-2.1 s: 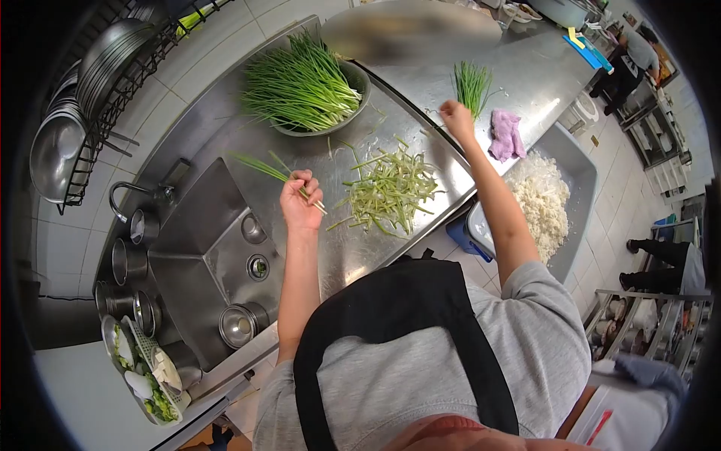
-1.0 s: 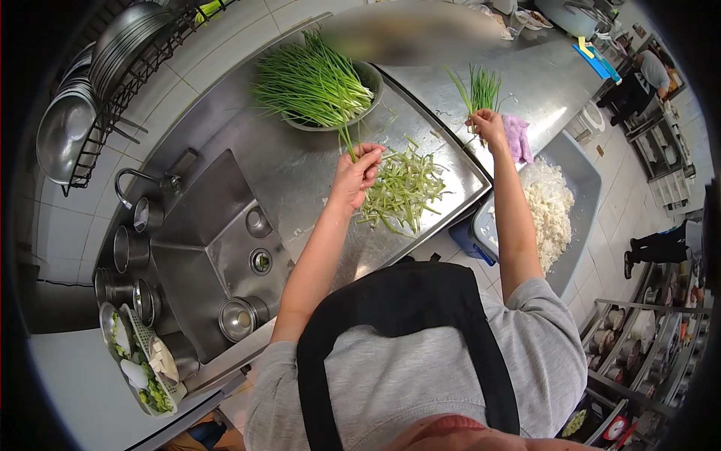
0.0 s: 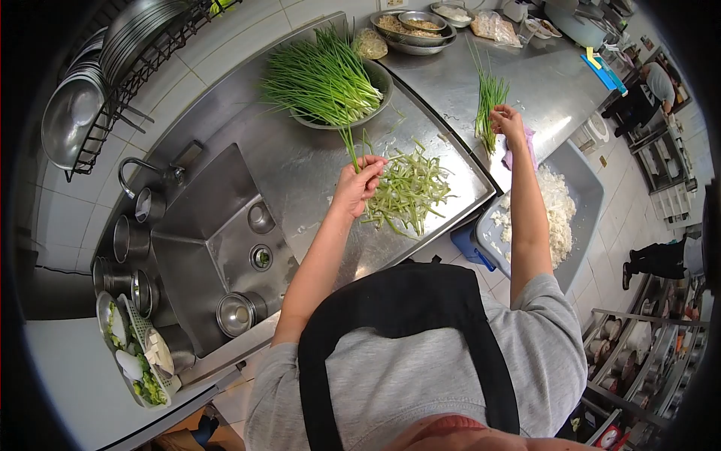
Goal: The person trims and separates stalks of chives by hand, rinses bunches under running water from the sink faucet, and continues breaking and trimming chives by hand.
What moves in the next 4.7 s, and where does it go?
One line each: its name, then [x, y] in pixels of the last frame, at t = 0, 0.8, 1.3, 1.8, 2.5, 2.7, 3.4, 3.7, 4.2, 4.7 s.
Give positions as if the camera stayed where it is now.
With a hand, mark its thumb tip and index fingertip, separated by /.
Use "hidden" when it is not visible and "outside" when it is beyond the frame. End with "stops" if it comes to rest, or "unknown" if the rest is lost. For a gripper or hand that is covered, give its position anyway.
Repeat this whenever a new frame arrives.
handful of green chives: [351, 151] [324, 134] [324, 136] [299, 135] [309, 134] [310, 135] [304, 144] [312, 142] [361, 135] [335, 138]
left hand: [380, 164]/[383, 162] [365, 139]/[362, 140] [366, 145]/[358, 146] [331, 144]/[331, 141] [348, 144]/[348, 144] [344, 142]/[346, 145] [323, 149]/[331, 151] [338, 150]/[341, 153] [385, 146]/[386, 147] [366, 152]/[366, 148]
right hand: [490, 113]/[492, 108] [372, 150]/[374, 151] [372, 154]/[376, 157] [388, 159]/[391, 165] [387, 170]/[382, 166] [383, 172]/[382, 170] [475, 126]/[476, 125] [481, 124]/[486, 124] [429, 153]/[429, 155] [397, 168]/[399, 170]

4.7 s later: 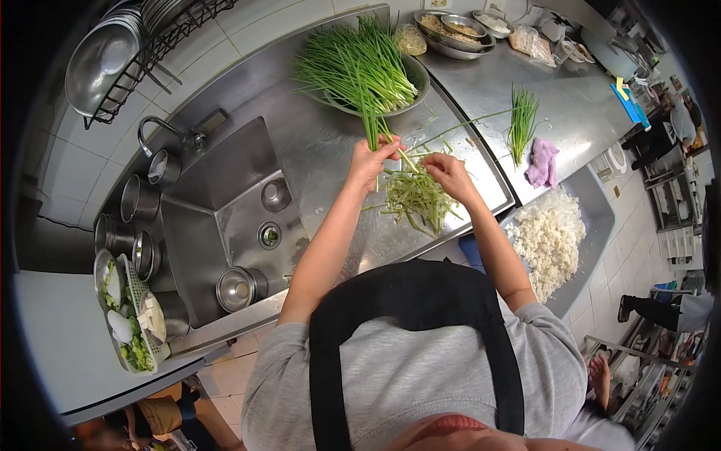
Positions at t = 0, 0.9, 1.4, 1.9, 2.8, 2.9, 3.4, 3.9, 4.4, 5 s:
handful of green chives: [371, 124] [385, 136] [380, 129] [373, 124] [364, 122] [362, 124] [369, 128] [372, 121] [348, 118] [364, 125]
left hand: [400, 143]/[399, 139] [400, 148]/[401, 147] [402, 145]/[402, 147] [383, 144]/[390, 143] [385, 138]/[394, 136] [383, 139]/[392, 137] [393, 137]/[399, 138] [406, 136]/[402, 133] [376, 127]/[379, 122] [386, 142]/[389, 137]
right hand: [426, 164]/[427, 166] [422, 179]/[425, 185] [420, 169]/[419, 175] [420, 157]/[414, 153] [507, 135]/[511, 133] [507, 135]/[512, 134] [493, 124]/[490, 125] [414, 163]/[416, 164] [432, 178]/[435, 179] [455, 161]/[454, 152]

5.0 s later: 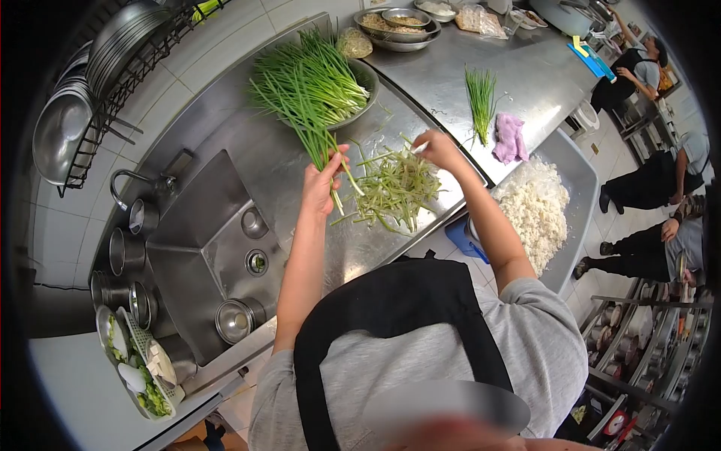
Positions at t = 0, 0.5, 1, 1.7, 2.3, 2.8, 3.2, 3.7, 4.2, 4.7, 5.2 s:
handful of green chives: [315, 141] [323, 143] [337, 148] [317, 154] [332, 133] [319, 137] [333, 142] [322, 134] [337, 133] [319, 139] [289, 144]
left hand: [340, 154]/[343, 148] [346, 150]/[344, 149] [347, 151]/[352, 155] [336, 152]/[351, 152] [367, 148]/[364, 144] [353, 150]/[350, 150] [354, 164]/[352, 156] [346, 152]/[345, 147] [366, 145]/[366, 143] [352, 145]/[346, 138] [321, 146]/[318, 141]
right hand: [417, 155]/[415, 147] [365, 170]/[366, 170] [377, 169]/[381, 168] [471, 132]/[478, 135] [381, 154]/[385, 156] [380, 162]/[383, 159] [405, 181]/[406, 172] [419, 132]/[421, 131] [378, 110]/[378, 104] [362, 149]/[365, 152] [402, 174]/[405, 174]

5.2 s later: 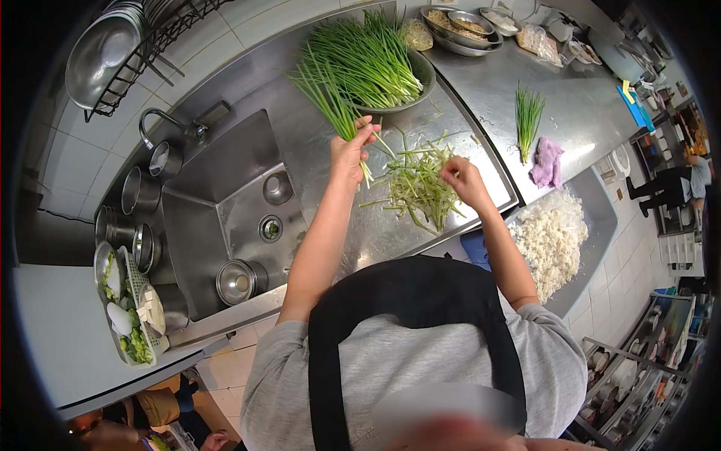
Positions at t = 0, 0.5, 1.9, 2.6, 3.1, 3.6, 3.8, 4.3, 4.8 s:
handful of green chives: [340, 116] [332, 124] [387, 105] [343, 110] [354, 116] [345, 126] [367, 127] [365, 124] [399, 112]
left hand: [373, 125]/[369, 120] [351, 118]/[362, 125] [404, 129]/[402, 124] [378, 117]/[375, 116] [383, 122]/[387, 123] [367, 128]/[377, 129] [387, 141]/[398, 140] [390, 140]/[399, 142] [425, 126]/[424, 125]
right hand: [443, 172]/[446, 173] [435, 146]/[435, 143] [423, 105]/[425, 103] [426, 153]/[430, 153] [398, 153]/[403, 155] [477, 142]/[482, 146] [526, 143]/[530, 146] [530, 148]/[533, 148] [441, 151]/[443, 153]

